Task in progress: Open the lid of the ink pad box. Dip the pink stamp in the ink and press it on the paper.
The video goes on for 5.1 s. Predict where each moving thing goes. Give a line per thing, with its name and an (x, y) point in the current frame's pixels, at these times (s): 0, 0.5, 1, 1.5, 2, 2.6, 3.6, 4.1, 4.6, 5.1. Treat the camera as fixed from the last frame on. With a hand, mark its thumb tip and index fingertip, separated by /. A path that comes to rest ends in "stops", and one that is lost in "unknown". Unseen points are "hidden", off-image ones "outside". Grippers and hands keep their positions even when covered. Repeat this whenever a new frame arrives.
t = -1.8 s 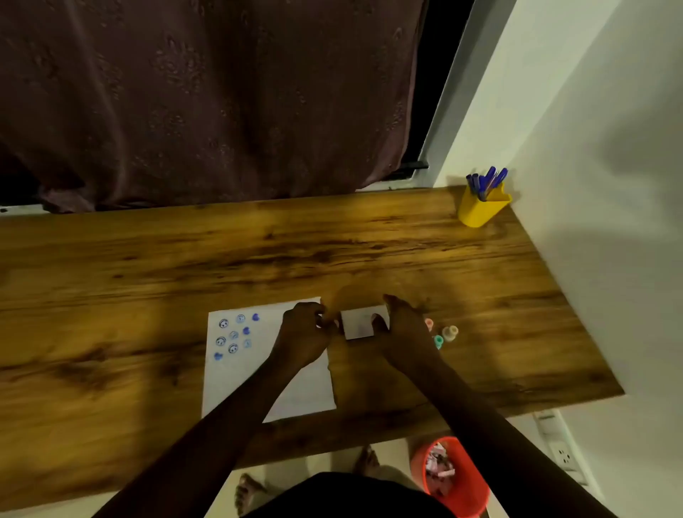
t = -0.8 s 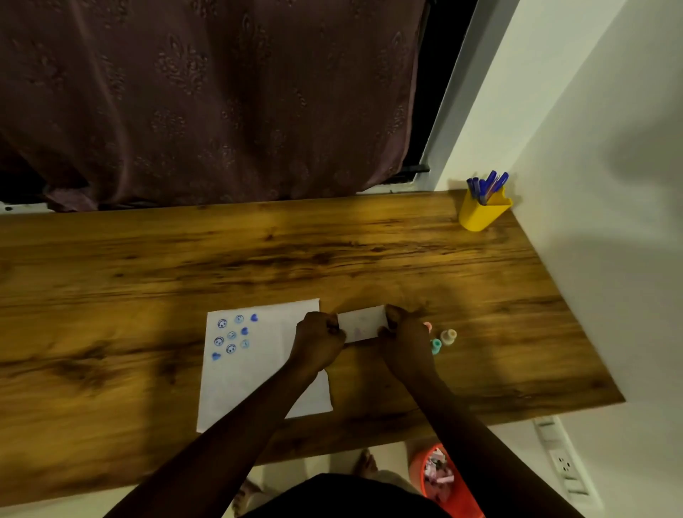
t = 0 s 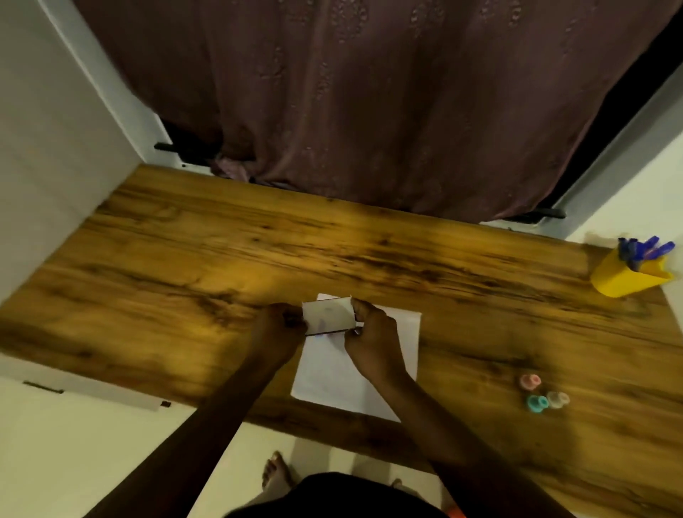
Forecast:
ink pad box with white lid: (329, 316) (271, 331) (265, 337) (268, 336) (268, 335) (263, 332) (263, 328) (265, 332) (255, 326) (255, 326)
left hand: (301, 325)/(299, 314) (241, 344)/(243, 335) (236, 349)/(230, 336) (252, 352)/(255, 325) (254, 350)/(255, 326) (241, 314)/(252, 310) (243, 304)/(250, 295) (272, 306)/(277, 290) (385, 330)/(391, 319) (469, 367)/(473, 348)
right hand: (337, 332)/(347, 298) (276, 340)/(283, 312) (273, 348)/(276, 316) (272, 346)/(277, 314) (272, 342)/(279, 311) (279, 338)/(281, 318) (279, 339)/(278, 317) (298, 331)/(300, 313) (411, 331)/(410, 321) (522, 370)/(525, 352)

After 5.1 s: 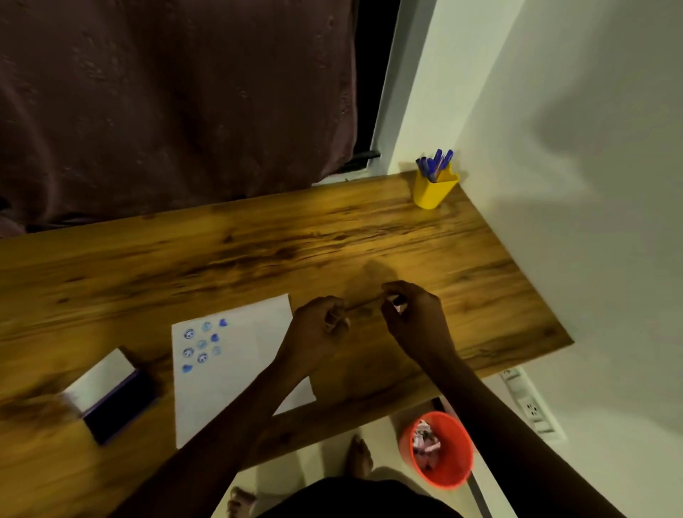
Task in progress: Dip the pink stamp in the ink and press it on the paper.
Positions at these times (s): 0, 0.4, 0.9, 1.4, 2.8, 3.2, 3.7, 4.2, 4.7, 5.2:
pink stamp: (394, 308) (401, 306) (386, 298) (323, 310) (123, 383) (115, 399) (121, 398) (112, 384) (181, 372) (184, 379)
pink stamp cap: hidden hidden hidden (318, 313) (70, 435) (52, 451) (62, 446) (61, 433) (91, 424) (97, 420)
left hand: (347, 323)/(345, 303) (375, 320)/(372, 302) (377, 322)/(367, 292) (324, 324)/(321, 308) (72, 435)/(73, 425) (60, 454)/(58, 446) (64, 447)/(68, 439) (61, 435)/(64, 426) (92, 426)/(88, 410) (97, 422)/(90, 404)
right hand: (386, 304)/(384, 287) (397, 307)/(395, 291) (384, 292)/(383, 290) (324, 305)/(324, 299) (111, 388)/(119, 369) (104, 399)/(106, 391) (114, 401)/(114, 390) (105, 388)/(111, 373) (173, 379)/(179, 362) (175, 385)/(178, 368)

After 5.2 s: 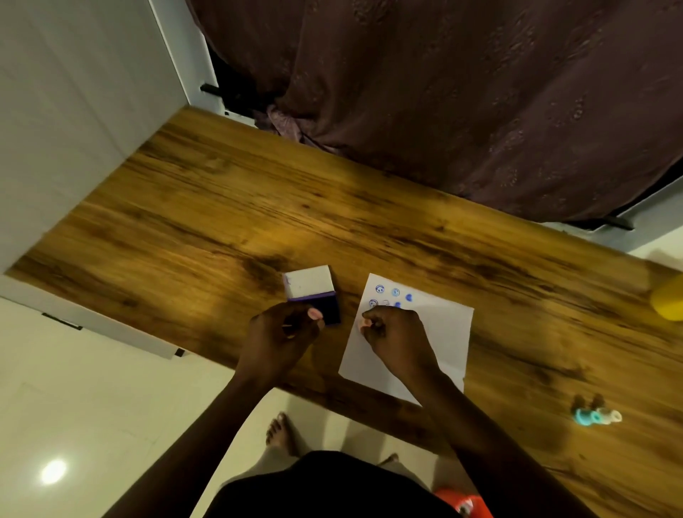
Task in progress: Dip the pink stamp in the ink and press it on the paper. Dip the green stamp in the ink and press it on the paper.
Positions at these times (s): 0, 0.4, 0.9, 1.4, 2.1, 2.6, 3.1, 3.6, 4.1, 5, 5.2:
pink stamp: (366, 323) (365, 324) (381, 303) (376, 314) (367, 319) (349, 320) (289, 339) (275, 348) (278, 348) (284, 347) (284, 347)
pink stamp cap: (315, 314) (325, 314) (338, 313) (365, 317) (360, 323) (342, 323) hidden hidden hidden hidden hidden
left hand: (319, 317)/(312, 299) (328, 322)/(323, 305) (344, 320)/(337, 310) (367, 330)/(363, 313) (365, 337)/(359, 316) (345, 338)/(343, 308) (257, 327)/(262, 314) (252, 330)/(255, 317) (334, 330)/(338, 321) (527, 379)/(535, 371) (545, 388)/(550, 380)
right hand: (361, 324)/(365, 311) (360, 324)/(363, 312) (375, 305)/(382, 295) (373, 317)/(374, 302) (366, 321)/(365, 307) (345, 321)/(348, 308) (285, 334)/(289, 329) (272, 351)/(270, 331) (364, 325)/(365, 310) (589, 408)/(598, 388) (599, 420)/(607, 398)

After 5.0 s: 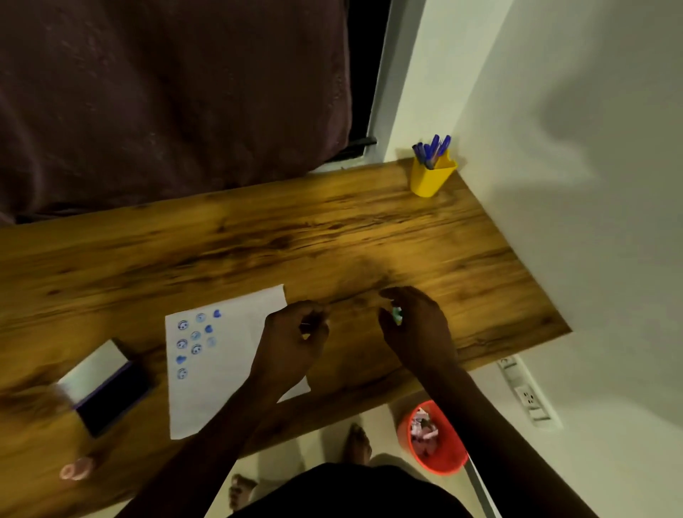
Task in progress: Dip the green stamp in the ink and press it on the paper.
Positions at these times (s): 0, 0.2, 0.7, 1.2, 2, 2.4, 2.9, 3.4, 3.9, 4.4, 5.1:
green stamp: (397, 315) (397, 315) (399, 305) (338, 302) (292, 296) (220, 310) (129, 363) (116, 383) (121, 386) (158, 332) (198, 354)
green stamp cap: hidden hidden hidden (331, 304) (250, 316) (166, 335) (57, 387) (43, 401) (51, 398) (62, 390) (102, 373)
left hand: (326, 323)/(329, 312) (346, 318)/(347, 309) (349, 316)/(348, 303) (337, 313)/(337, 286) (258, 324)/(249, 307) (176, 343)/(160, 326) (60, 392)/(48, 380) (42, 409)/(30, 397) (55, 404)/(46, 390) (67, 398)/(57, 385) (106, 378)/(106, 373)
right hand: (382, 312)/(381, 292) (400, 313)/(399, 291) (397, 309)/(395, 294) (343, 301)/(341, 291) (295, 298)/(292, 280) (221, 314)/(217, 298) (128, 369)/(123, 354) (110, 386)/(107, 374) (114, 389)/(110, 378) (158, 336)/(158, 321) (196, 363)/(189, 342)

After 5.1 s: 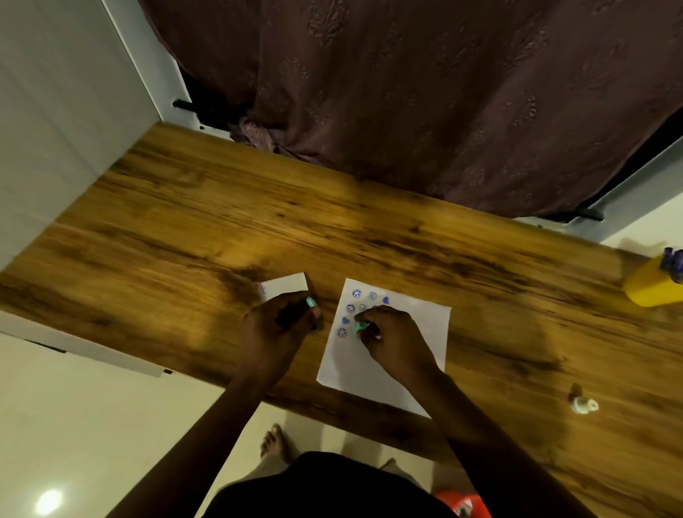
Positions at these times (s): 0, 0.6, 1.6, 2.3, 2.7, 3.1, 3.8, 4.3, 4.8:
green stamp: (361, 326) (354, 327) (358, 310) (359, 315) (346, 316) (315, 318) (272, 352) stops
green stamp cap: (311, 302) (317, 302) (345, 315) (350, 318) (339, 321) (309, 323) hidden hidden hidden
left hand: (314, 308)/(310, 303) (320, 310)/(316, 304) (350, 326)/(347, 305) (355, 329)/(354, 307) (344, 331)/(341, 306) (281, 313)/(281, 298) (236, 325)/(236, 311) (259, 323)/(263, 312) (381, 322)/(386, 310)
right hand: (358, 333)/(358, 312) (353, 335)/(355, 315) (360, 314)/(360, 297) (363, 318)/(360, 300) (348, 316)/(346, 303) (315, 324)/(318, 305) (272, 355)/(271, 332) (290, 346)/(288, 321) (431, 320)/(427, 315)

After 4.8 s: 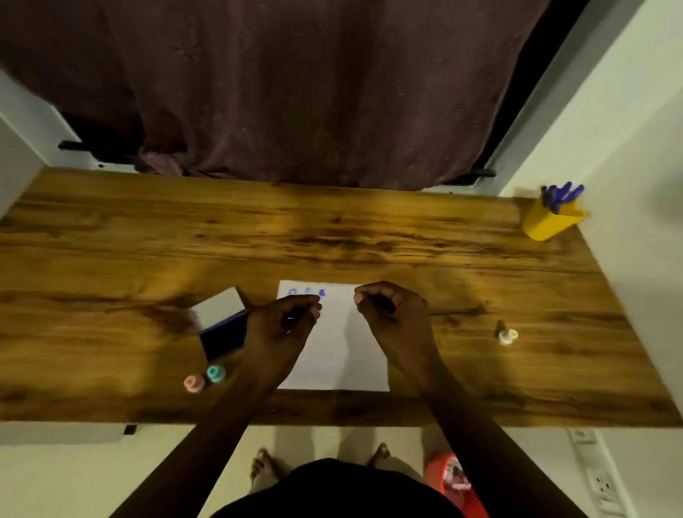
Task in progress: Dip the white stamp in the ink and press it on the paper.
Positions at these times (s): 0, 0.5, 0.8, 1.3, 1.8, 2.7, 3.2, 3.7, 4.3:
white stamp: (508, 336) (508, 336) (508, 336) (518, 334) (468, 309) (420, 294) (356, 282) (263, 301) (240, 323)
white stamp cap: hidden hidden hidden hidden (463, 308) (396, 298) (306, 286) (226, 312) (193, 327)
left hand: (317, 310)/(318, 297) (432, 318)/(441, 307) (470, 326)/(477, 316) (470, 327)/(474, 315) (459, 323)/(461, 295) (397, 306)/(399, 290) (311, 294)/(304, 273) (229, 318)/(222, 303) (197, 337)/(188, 321)
right hand: (359, 296)/(355, 293) (481, 311)/(479, 306) (511, 336)/(521, 316) (515, 336)/(515, 322) (476, 306)/(474, 299) (425, 297)/(420, 280) (355, 285)/(359, 271) (262, 301)/(262, 289) (237, 324)/(236, 315)

